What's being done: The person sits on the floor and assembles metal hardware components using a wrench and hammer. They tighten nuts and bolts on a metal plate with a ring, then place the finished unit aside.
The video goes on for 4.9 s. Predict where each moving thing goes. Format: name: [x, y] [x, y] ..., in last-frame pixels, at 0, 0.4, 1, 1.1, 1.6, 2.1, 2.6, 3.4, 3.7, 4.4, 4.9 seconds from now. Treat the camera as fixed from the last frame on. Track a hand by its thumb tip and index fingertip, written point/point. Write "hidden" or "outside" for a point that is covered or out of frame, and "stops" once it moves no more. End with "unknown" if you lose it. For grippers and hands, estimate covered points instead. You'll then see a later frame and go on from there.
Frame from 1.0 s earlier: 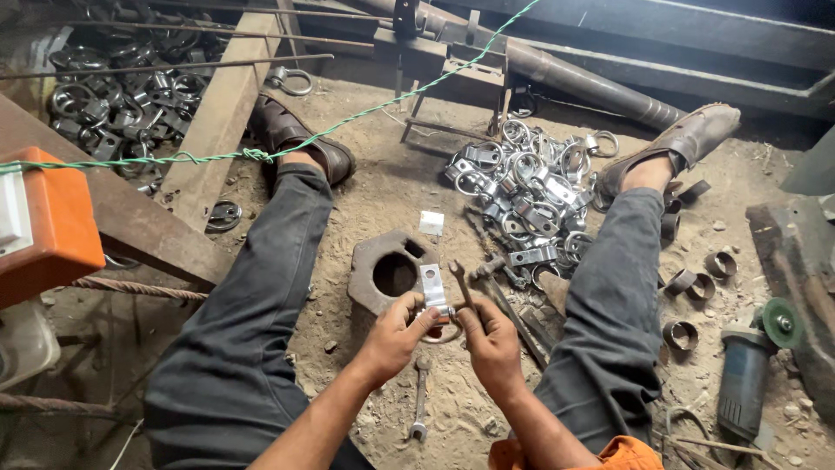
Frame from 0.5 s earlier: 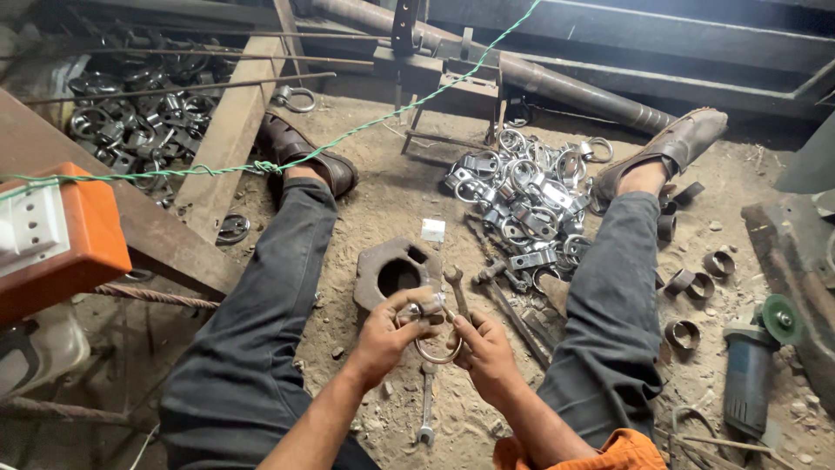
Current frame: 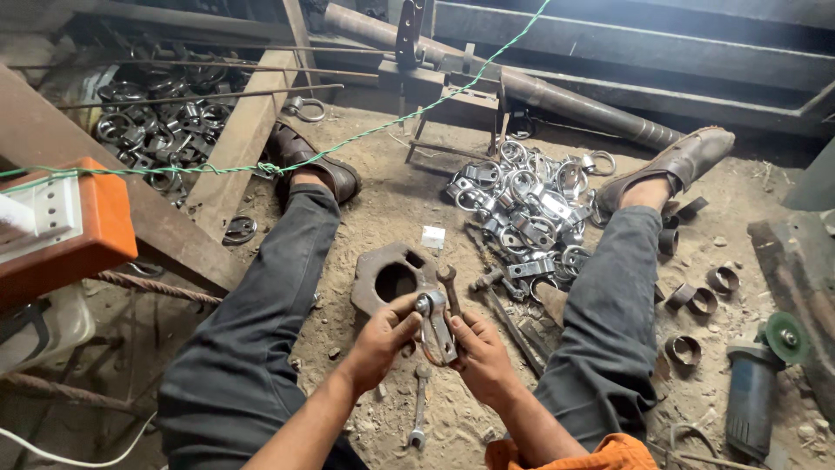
steel plate bracket with ring and bolt: [436, 329] [431, 333] [413, 322] [413, 316] [409, 331] [410, 336] [405, 339] [400, 329] [400, 330] [405, 347] [405, 332]
dark open-ended wrench: [453, 295] [429, 295] [442, 304] [439, 307] [434, 324] [433, 326] [434, 331] [424, 330] stops
left hand: [420, 313]/[435, 301] [425, 321]/[432, 318] [412, 302]/[406, 291] [407, 297]/[405, 287] [391, 293]/[406, 300] [391, 285]/[410, 312] [394, 287]/[415, 313] [385, 291]/[383, 325] [387, 301]/[389, 324] [400, 299]/[419, 326] [393, 300]/[393, 327]
right hand: [456, 318]/[441, 324] [443, 333]/[428, 336] [457, 322]/[448, 314] [455, 325]/[447, 317] [447, 333]/[446, 342] [445, 335]/[440, 332] [446, 345]/[446, 340] [443, 331]/[447, 362] [431, 342]/[442, 372] [459, 323]/[473, 336] [436, 342]/[447, 375]

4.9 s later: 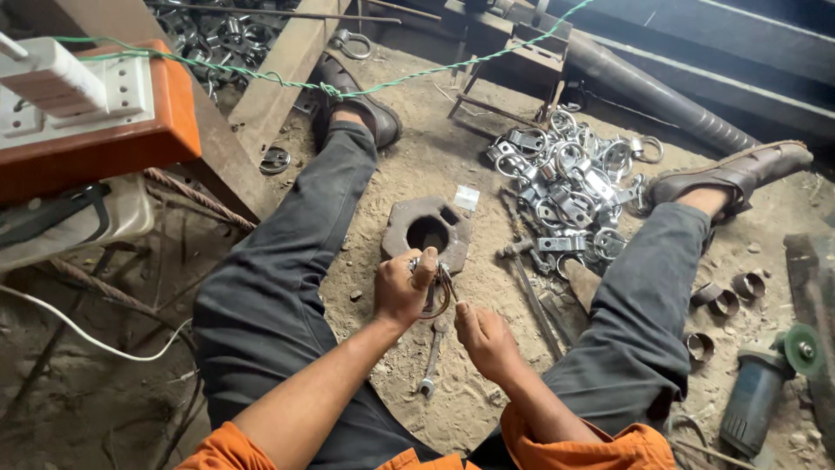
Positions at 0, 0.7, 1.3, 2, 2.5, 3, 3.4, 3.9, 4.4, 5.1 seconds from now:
steel plate bracket with ring and bolt: [433, 289] [431, 294] [427, 304] [440, 312] [440, 314] [439, 314] [438, 316] [441, 315] [443, 311] [462, 299]
dark open-ended wrench: [453, 291] [472, 283] [469, 286] [469, 317] [471, 319] [473, 319] [471, 320] [474, 321] [476, 322] hidden
left hand: [428, 254]/[420, 283] [425, 242]/[435, 277] [433, 253]/[442, 281] [454, 271]/[444, 294] [455, 271]/[443, 295] [453, 269]/[441, 296] [453, 271]/[442, 294] [455, 271]/[445, 297] [448, 267]/[447, 291] [463, 297]/[467, 296]
right hand: [461, 303]/[467, 337] [477, 292]/[492, 314] [475, 294]/[485, 299] [461, 293]/[455, 299] [464, 295]/[456, 294] [474, 286]/[465, 291] [477, 284]/[466, 289] [472, 289]/[466, 292] [473, 294]/[477, 281] [450, 321]/[479, 281]

